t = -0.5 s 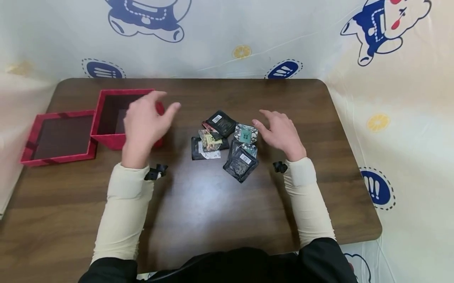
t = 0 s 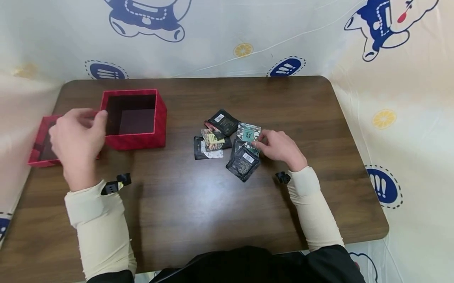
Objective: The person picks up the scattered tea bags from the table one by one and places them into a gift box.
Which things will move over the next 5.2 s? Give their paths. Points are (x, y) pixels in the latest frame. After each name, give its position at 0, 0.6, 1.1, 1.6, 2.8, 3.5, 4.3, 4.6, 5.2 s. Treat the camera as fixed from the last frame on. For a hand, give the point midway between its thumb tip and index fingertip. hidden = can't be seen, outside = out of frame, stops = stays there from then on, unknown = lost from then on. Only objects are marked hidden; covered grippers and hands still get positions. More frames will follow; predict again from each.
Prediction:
black tea bag with white label: (243, 164) (243, 164) (243, 164) (244, 159) (167, 108) (127, 110) (133, 123) (135, 124) (141, 123)
left hand: (89, 109) (90, 130) (91, 131) (91, 132) (86, 130) stops
right hand: (249, 144) (254, 157) (254, 158) (257, 154) (181, 103) (136, 103) (126, 111) (128, 108) (161, 100)

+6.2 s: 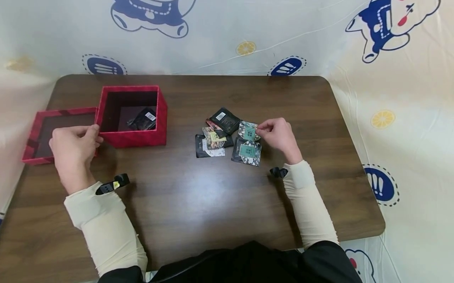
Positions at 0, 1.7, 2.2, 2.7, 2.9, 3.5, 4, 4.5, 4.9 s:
green patterned tea bag: (246, 152) (248, 151) (247, 152) (249, 151) (248, 148) (241, 120) (201, 108) (128, 100) (129, 103)
right hand: (251, 131) (252, 146) (255, 145) (256, 141) (257, 140) (253, 116) (211, 104) (147, 93) (135, 95)

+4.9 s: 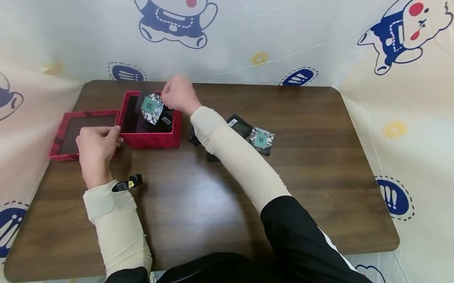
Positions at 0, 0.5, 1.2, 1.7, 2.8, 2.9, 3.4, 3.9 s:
green patterned tea bag: (150, 107) (151, 121) (159, 124) stops
right hand: (157, 99) (147, 108) (149, 108) (195, 107) (266, 127) (266, 130) (267, 135) (268, 131)

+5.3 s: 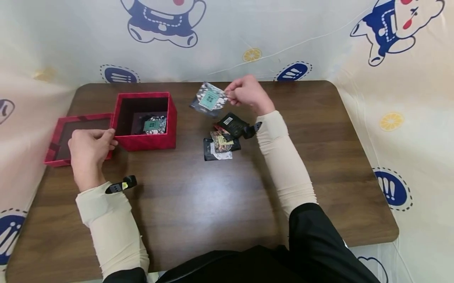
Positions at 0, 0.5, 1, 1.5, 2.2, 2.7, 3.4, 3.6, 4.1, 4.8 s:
green patterned tea bag: (209, 100) (149, 101) (146, 107) (150, 118) (152, 125) stops
right hand: (219, 95) (166, 94) (158, 98) (147, 104) (164, 102) (214, 102) (242, 117) (243, 123) (243, 124) (244, 119)

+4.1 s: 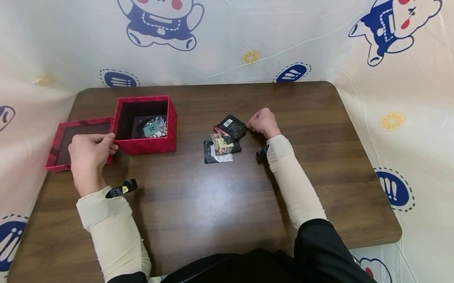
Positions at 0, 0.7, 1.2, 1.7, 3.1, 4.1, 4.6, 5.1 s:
black tea bag with white label: (233, 127) (233, 128) (230, 100) (186, 99) (150, 123) (155, 124) stops
right hand: (243, 125) (244, 121) (243, 98) (202, 95) (144, 106) (205, 108) (234, 113) (235, 134)

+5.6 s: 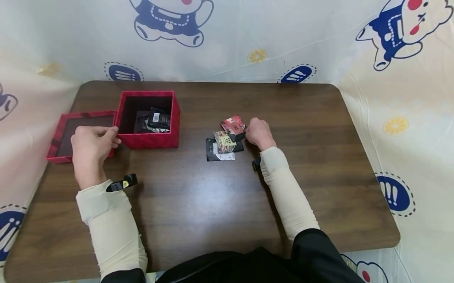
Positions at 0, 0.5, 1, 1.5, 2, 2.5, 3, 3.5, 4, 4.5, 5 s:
red patterned tea bag: (235, 127) (236, 126) (238, 126) (239, 116) (230, 104) (178, 98) (146, 104) (151, 113) (155, 119) stops
right hand: (242, 133) (244, 134) (244, 127) (247, 114) (239, 104) (189, 96) (155, 99) (149, 104) (154, 104) (179, 100) (220, 100)

